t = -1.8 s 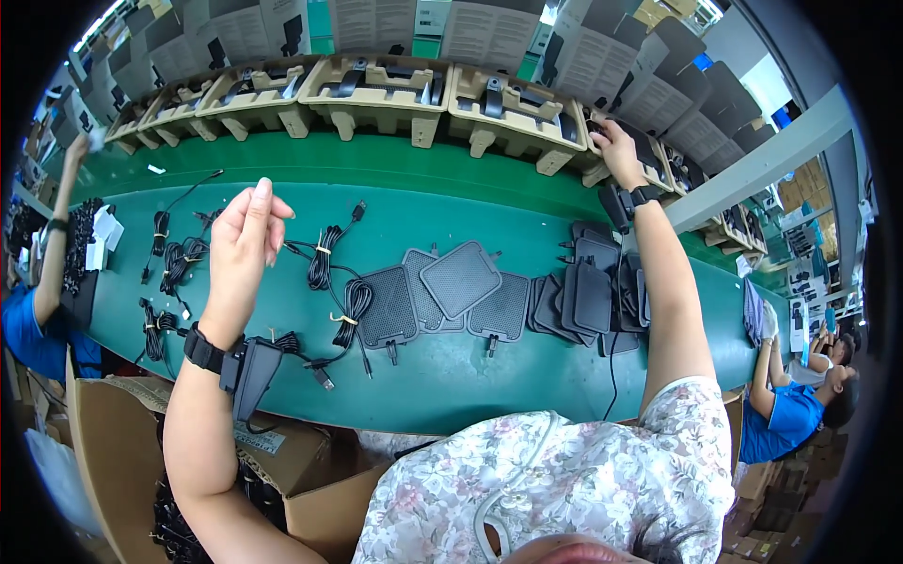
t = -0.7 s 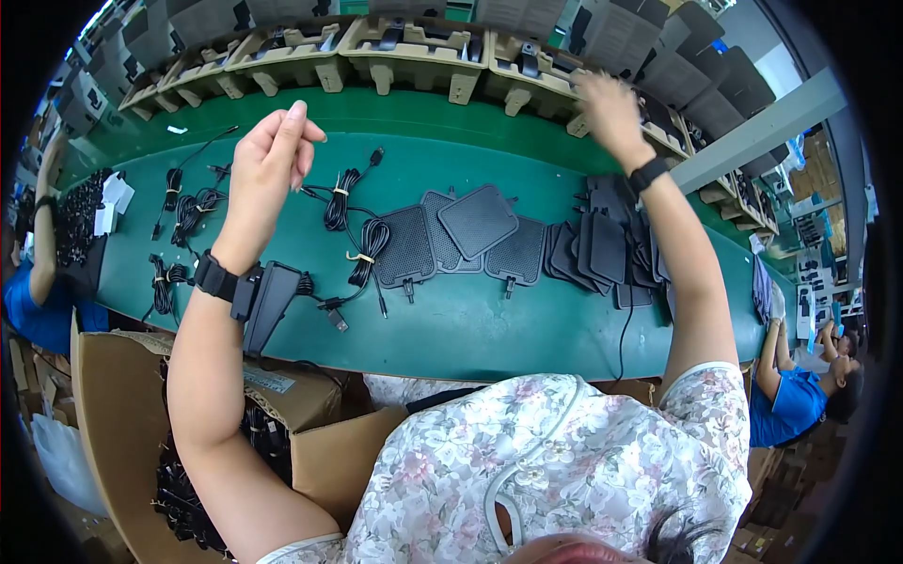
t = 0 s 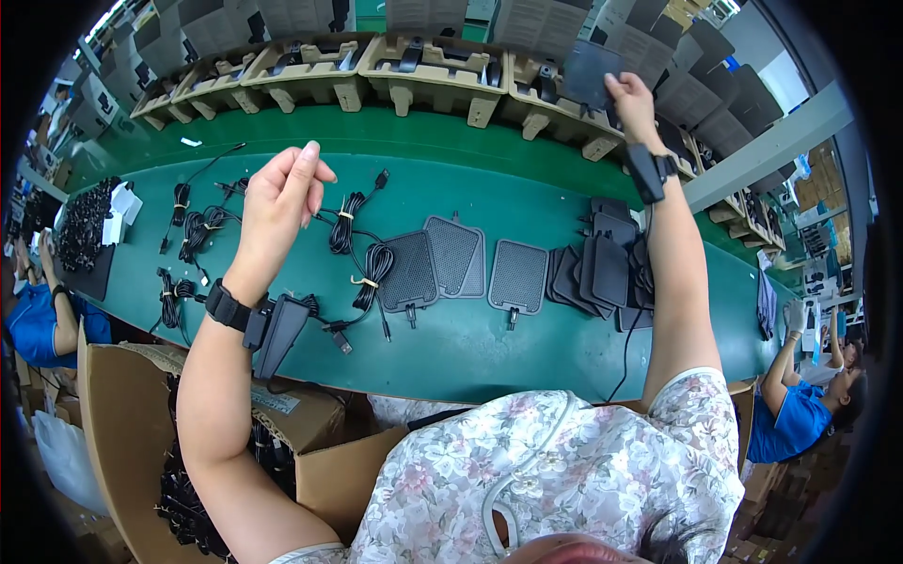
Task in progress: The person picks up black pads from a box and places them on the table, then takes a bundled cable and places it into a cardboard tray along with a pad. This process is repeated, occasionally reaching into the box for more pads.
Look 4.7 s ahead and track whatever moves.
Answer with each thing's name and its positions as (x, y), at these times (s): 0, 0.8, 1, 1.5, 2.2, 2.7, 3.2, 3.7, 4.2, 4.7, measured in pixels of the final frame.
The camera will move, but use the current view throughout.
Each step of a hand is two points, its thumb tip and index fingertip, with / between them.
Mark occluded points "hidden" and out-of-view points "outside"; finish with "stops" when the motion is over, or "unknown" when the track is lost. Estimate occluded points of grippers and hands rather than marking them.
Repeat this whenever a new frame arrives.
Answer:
black square pad: (590, 75) (576, 96) stops
black square pad: (408, 271) (408, 271) (405, 277) (409, 228) (444, 75) (516, 51) (498, 65) stops
bundled black USB cable: (346, 221) (346, 221) (346, 221) (346, 221) (346, 221) (346, 221) (336, 222) (363, 137) (346, 153) (395, 229)
left hand: (312, 148)/(327, 181) (325, 151)/(335, 184) (327, 144)/(337, 178) (380, 200)/(374, 207) (385, 193)/(389, 191) (294, 141)/(290, 131) (312, 145)/(304, 132) (342, 159)/(321, 128) (375, 170)/(385, 200) (397, 231)/(397, 248)
right hand: (598, 79)/(602, 81) (474, 179)/(472, 153) (427, 286)/(395, 240) (419, 203)/(414, 164) (480, 71)/(479, 68) (528, 44)/(539, 44) (373, 194)/(350, 187) (369, 148)/(360, 133) (357, 147)/(330, 117) (429, 229)/(402, 198)

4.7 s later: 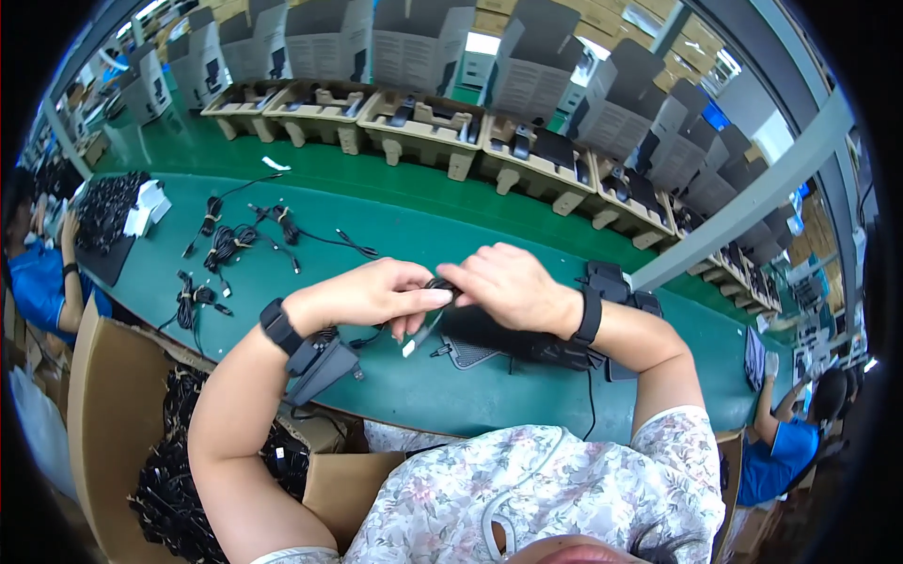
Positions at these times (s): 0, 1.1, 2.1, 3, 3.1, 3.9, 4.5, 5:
bundled black USB cable: (437, 292) (616, 172) (613, 173) hidden hidden hidden hidden hidden
bundled black USB cable: (394, 323) (394, 323) (394, 323) (366, 283) (364, 283) (389, 216) (407, 205) (552, 144)
left hand: (442, 294)/(436, 310) (393, 283)/(387, 273) (383, 286)/(382, 278) (374, 295)/(353, 279) (374, 302)/(351, 285) (394, 228)/(399, 220) (377, 237)/(369, 194) (359, 236)/(358, 206)
right hand: (467, 296)/(447, 264) (620, 178)/(623, 182) (609, 181)/(608, 169) (548, 187)/(544, 179) (523, 196)/(519, 188) (417, 218)/(415, 200) (426, 221)/(417, 189) (555, 143)/(564, 139)

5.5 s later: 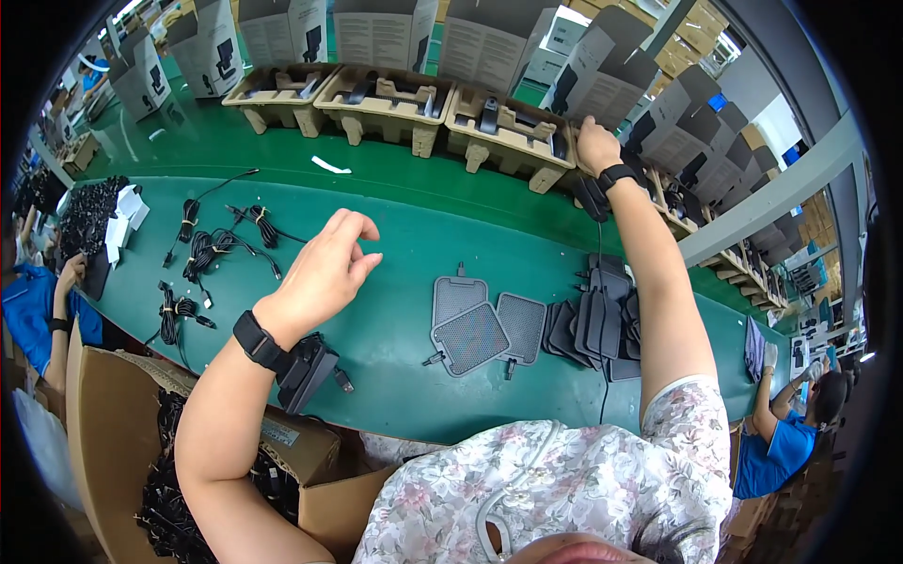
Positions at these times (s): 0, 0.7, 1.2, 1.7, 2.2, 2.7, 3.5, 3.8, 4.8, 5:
black square pad: (471, 338) (471, 338) (471, 338) (468, 332) (467, 296) (559, 176) (579, 131) (574, 141) stops
bundled black USB cable: hidden hidden hidden hidden hidden hidden (304, 334) (304, 334) (374, 242) (383, 233)
right hand: (580, 136)/(586, 133) (587, 143)/(589, 142) (593, 140)/(594, 144) (501, 331)/(462, 291) (503, 308)/(467, 288) (588, 157)/(582, 145) (586, 101)/(579, 92) (570, 136)/(568, 122) (395, 274)/(384, 239) (390, 241)/(378, 221)

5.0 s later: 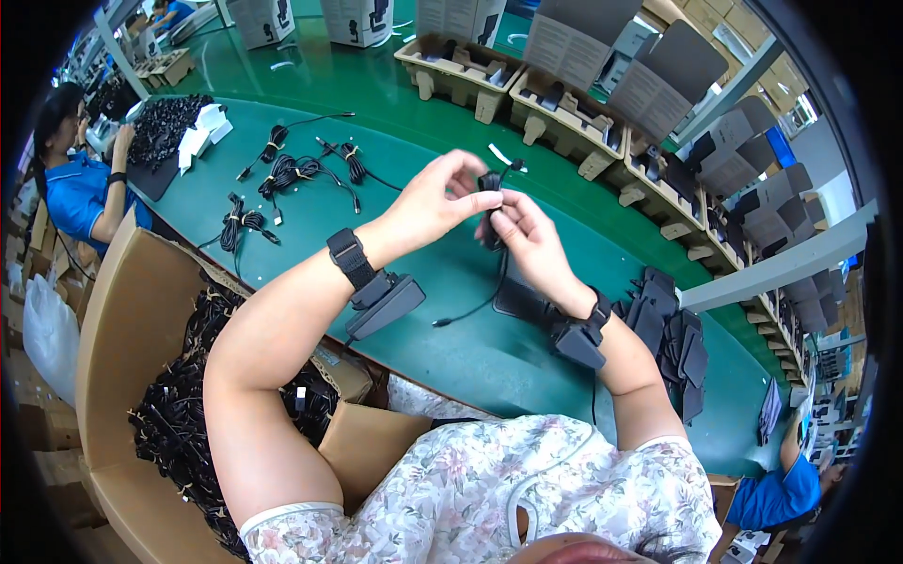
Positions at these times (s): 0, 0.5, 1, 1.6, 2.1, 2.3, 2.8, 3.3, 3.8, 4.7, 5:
bundled black USB cable: (490, 207) (532, 206) (583, 183) (654, 166) hidden hidden hidden hidden hidden hidden hidden
bunch of bundled black cables: hidden hidden hidden hidden hidden hidden (277, 394) (272, 378) (283, 374) (275, 355) (250, 358)
left hand: (497, 199)/(477, 164) (491, 239)/(486, 247) (468, 215)/(476, 204) (455, 221)/(466, 210) (445, 201)/(452, 193) (424, 170)/(430, 158) (172, 218)/(163, 201) (298, 417)/(269, 342) (303, 407)/(279, 345) (282, 382)/(268, 337) (264, 384)/(241, 342)
right hand: (493, 217)/(484, 195) (535, 201)/(525, 192) (576, 193)/(587, 168) (646, 163)/(651, 157) (644, 152)/(654, 161) (641, 148)/(658, 150) (644, 148)/(648, 149) (655, 162)/(660, 156) (659, 149)/(663, 149) (577, 185)/(561, 174) (567, 205)/(552, 200)

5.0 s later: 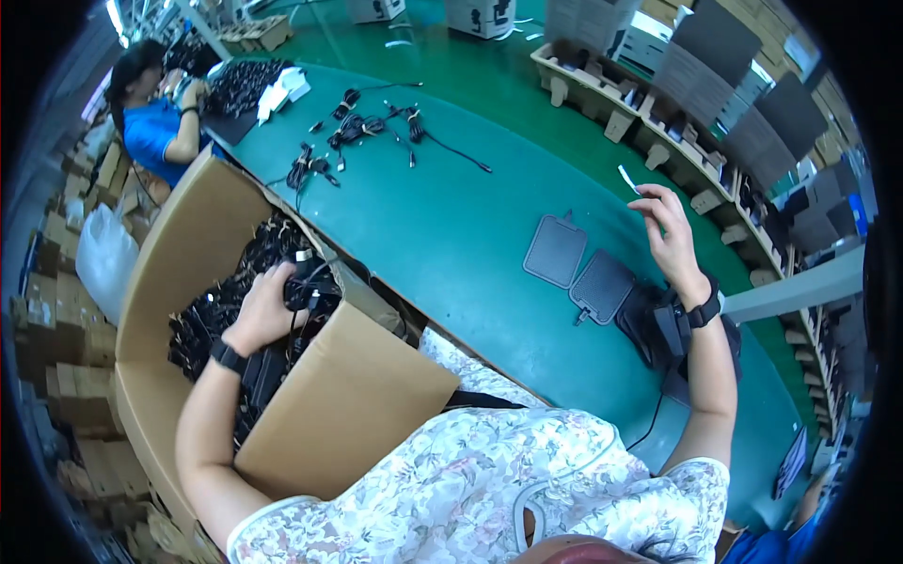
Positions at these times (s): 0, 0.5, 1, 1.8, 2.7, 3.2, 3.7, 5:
black square pad: (555, 251) (555, 251) (555, 251) (563, 250) (734, 156) (724, 172) (703, 144) (703, 144)
bunch of bundled black cables: (301, 288) (164, 253) (248, 21) (495, 188) (491, 196) stops
left hand: (308, 315)/(296, 271) (160, 247)/(145, 238) outside (475, 201)/(496, 160) (476, 216)/(485, 197) (476, 215)/(483, 201) (466, 208)/(479, 178) (531, 204)/(520, 223)
right hand: (650, 213)/(637, 204) (639, 214)/(628, 208) (639, 227)/(630, 220) (566, 264)/(548, 232) (744, 157)/(747, 167) (735, 178)/(744, 182) (522, 213)/(515, 203) (530, 212)/(512, 172)

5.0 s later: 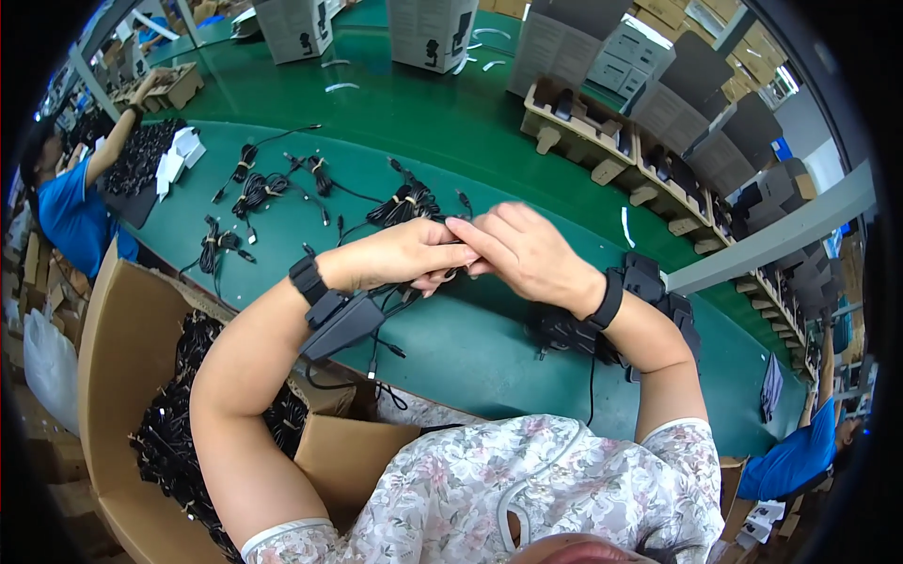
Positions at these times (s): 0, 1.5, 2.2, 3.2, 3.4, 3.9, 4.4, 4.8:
black square pad: (556, 313) (556, 313) (556, 313) (591, 253) (582, 251) (523, 242) (571, 238) (596, 238)
bundled black USB cable: (454, 251) (656, 156) (668, 161) hidden hidden hidden hidden hidden
left hand: (476, 257)/(465, 278) (431, 246)/(435, 213) (419, 242)/(426, 216) (395, 275)/(379, 239) (395, 276)/(377, 242) (391, 273)/(378, 238) (372, 276)/(366, 250) (406, 235)/(394, 212)
right hand: (474, 263)/(451, 223) (657, 149)/(657, 153) (663, 164)/(666, 165) (581, 259)/(581, 226) (566, 268)/(564, 225) (516, 276)/(526, 219) (547, 242)/(576, 208) (587, 236)/(611, 210)

